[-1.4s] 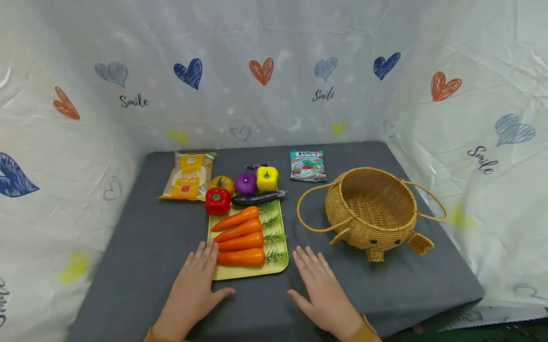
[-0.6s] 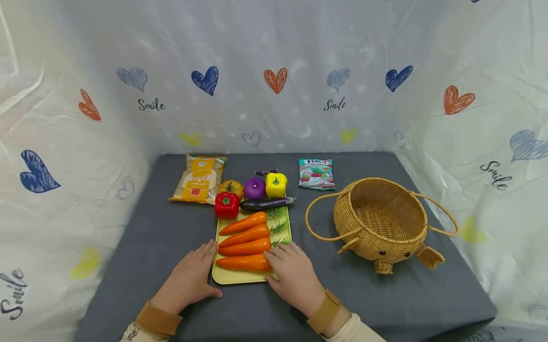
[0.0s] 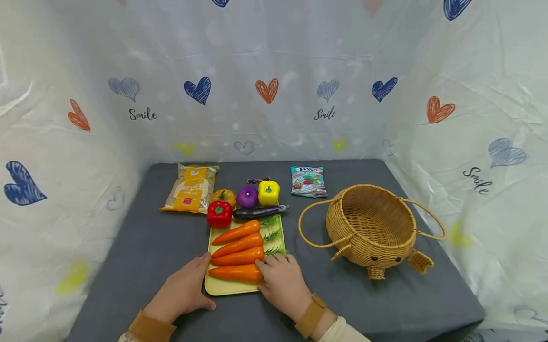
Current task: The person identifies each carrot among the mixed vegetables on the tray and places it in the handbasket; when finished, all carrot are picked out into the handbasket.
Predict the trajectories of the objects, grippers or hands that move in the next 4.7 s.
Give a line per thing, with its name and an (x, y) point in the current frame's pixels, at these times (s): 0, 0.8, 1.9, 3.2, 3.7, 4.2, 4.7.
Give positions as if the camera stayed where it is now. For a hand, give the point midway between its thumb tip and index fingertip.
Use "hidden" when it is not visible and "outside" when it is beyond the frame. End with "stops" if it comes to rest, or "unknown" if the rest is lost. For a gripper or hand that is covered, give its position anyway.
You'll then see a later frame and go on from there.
orange carrot with green leaves: (241, 274) (253, 270) (342, 227) (353, 223) stops
right hand: (254, 276) (267, 274) (357, 240) (393, 226) (324, 246) (270, 269) (246, 268)

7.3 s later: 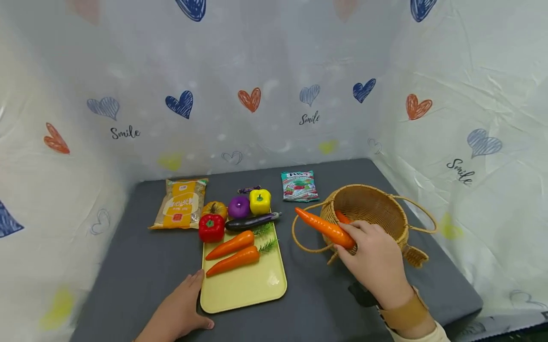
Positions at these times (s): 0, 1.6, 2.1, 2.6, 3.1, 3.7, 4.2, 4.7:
orange carrot with green leaves: (328, 229) (367, 209) (363, 238) (363, 234) stops
orange carrot with green leaves: (236, 261) (236, 261) (236, 261) (236, 261) (236, 261) (233, 262) (235, 268) (242, 274)
right hand: (336, 236) (375, 216) (372, 220) (359, 230) (314, 249) (242, 265) (241, 271) (250, 275)

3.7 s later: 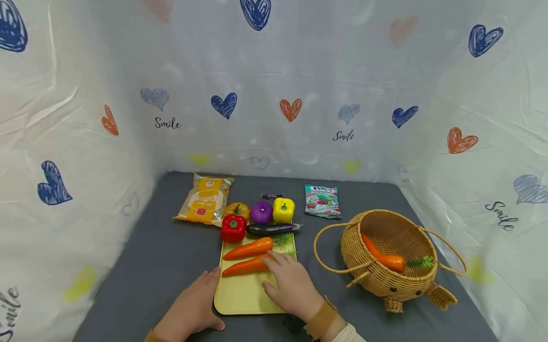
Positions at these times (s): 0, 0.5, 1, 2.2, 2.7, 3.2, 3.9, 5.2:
orange carrot with green leaves: (249, 266) (250, 272) (256, 280) (269, 279) (297, 267) (328, 249) (359, 238) (398, 242)
right hand: (260, 272) (257, 277) (266, 283) (277, 286) (304, 275) (335, 258) (367, 246) (405, 247)

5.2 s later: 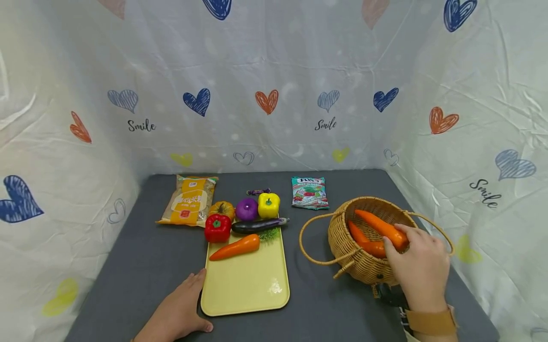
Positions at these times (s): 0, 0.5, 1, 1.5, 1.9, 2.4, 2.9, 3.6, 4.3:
orange carrot with green leaves: (383, 228) (364, 241) stops
orange carrot with green leaves: (238, 247) (238, 247) (238, 247) (238, 247) (233, 249) (234, 250) (239, 256) (246, 261) hidden
right hand: (389, 233) (377, 228) (315, 230) (255, 249) (237, 253) (239, 252) (246, 258) (255, 266) unknown

